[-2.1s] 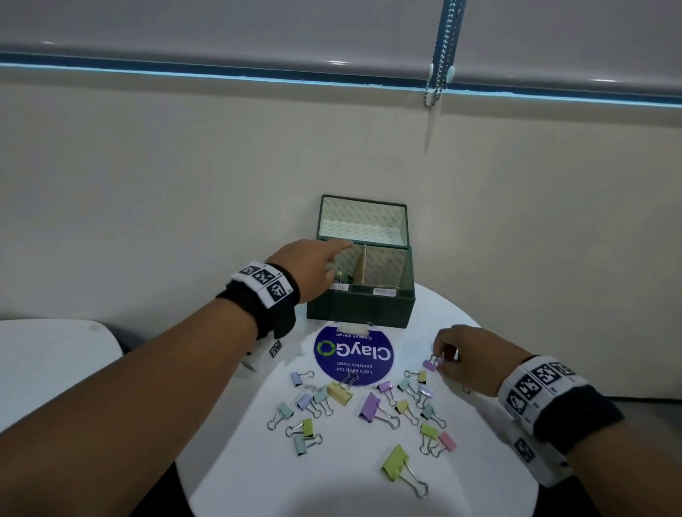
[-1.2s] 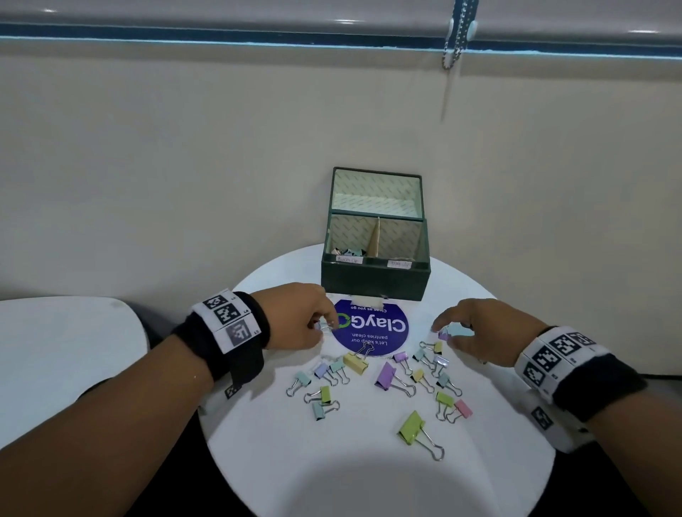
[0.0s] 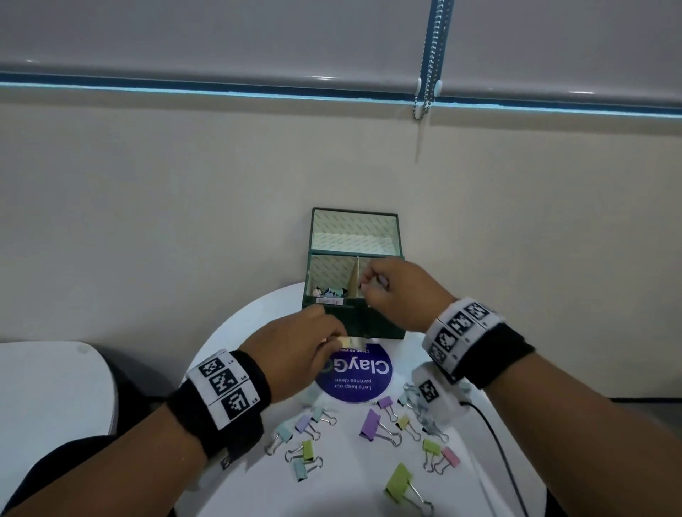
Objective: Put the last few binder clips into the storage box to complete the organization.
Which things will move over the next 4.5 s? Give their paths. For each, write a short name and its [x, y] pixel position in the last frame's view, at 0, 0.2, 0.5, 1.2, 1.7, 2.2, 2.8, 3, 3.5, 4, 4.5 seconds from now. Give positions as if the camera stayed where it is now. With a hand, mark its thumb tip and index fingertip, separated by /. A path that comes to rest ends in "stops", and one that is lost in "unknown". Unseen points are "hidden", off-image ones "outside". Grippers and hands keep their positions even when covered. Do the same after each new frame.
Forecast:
large yellow binder clip: [344, 342] [326, 305] [334, 273] hidden hidden hidden hidden hidden hidden hidden hidden
small lavender binder clip: [305, 424] [305, 424] [305, 424] [305, 424] [305, 424] [305, 424] [305, 424] [305, 424] [314, 410] [317, 402] hidden
small teal binder clip: [406, 400] [406, 400] [406, 400] [406, 400] [406, 400] [406, 400] [406, 400] [406, 400] [406, 400] [406, 400] [400, 385]
left hand: [343, 339]/[347, 334] [322, 304]/[323, 301] [332, 270]/[331, 269] [297, 443]/[296, 412] [276, 388]/[295, 398] [325, 422]/[327, 409] [331, 277]/[333, 266] [312, 307]/[326, 292] [319, 408]/[329, 403] [316, 410]/[337, 391] [307, 420]/[317, 431]
right hand: [361, 284]/[361, 288] [333, 277]/[329, 253] [417, 303]/[408, 294] [459, 374]/[452, 377] [419, 385]/[428, 384] [433, 362]/[419, 371] [346, 255]/[337, 248] [381, 281]/[371, 277] [422, 398]/[411, 400] [433, 392]/[433, 391] [393, 392]/[382, 378]

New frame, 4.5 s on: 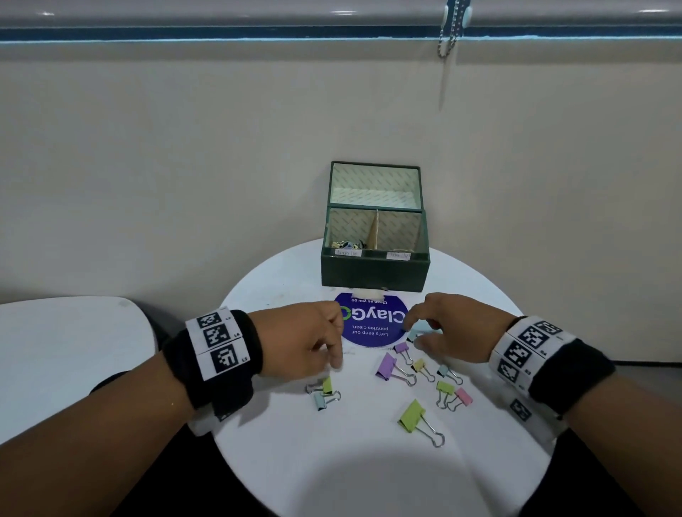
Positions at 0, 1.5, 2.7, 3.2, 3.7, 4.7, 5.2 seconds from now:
large purple binder clip: [390, 368] [390, 368] [390, 368] [347, 211] [341, 241] stops
small teal binder clip: [444, 371] [444, 371] [444, 371] [444, 371] [444, 371] [463, 365] [467, 362]
left hand: [326, 358]/[335, 369] [344, 260]/[348, 255] [390, 382]/[398, 354] [352, 221]/[346, 198] [327, 320]/[332, 307] [358, 310]/[378, 318] [395, 233]/[409, 205]
right hand: [409, 338]/[399, 326] [398, 343]/[389, 328] [416, 359]/[424, 356] [377, 210]/[379, 212] [433, 307]/[424, 305] [464, 365]/[459, 367] [474, 359]/[471, 364]

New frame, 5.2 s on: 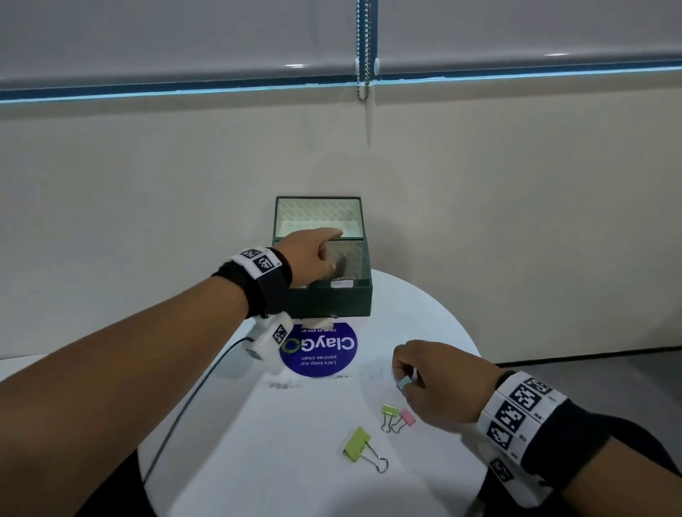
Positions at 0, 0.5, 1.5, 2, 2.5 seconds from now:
large green binder clip: [361, 447] [365, 459] [317, 342] [286, 250] [296, 272]
left hand: [333, 263]/[345, 235] [355, 460]/[378, 446] [313, 345]/[309, 336] [285, 254]/[279, 247] [255, 256]/[265, 247]
right hand: [412, 380]/[410, 384] [407, 377]/[398, 376] [407, 296]/[416, 300] [311, 238]/[314, 242] [341, 213]/[351, 220]

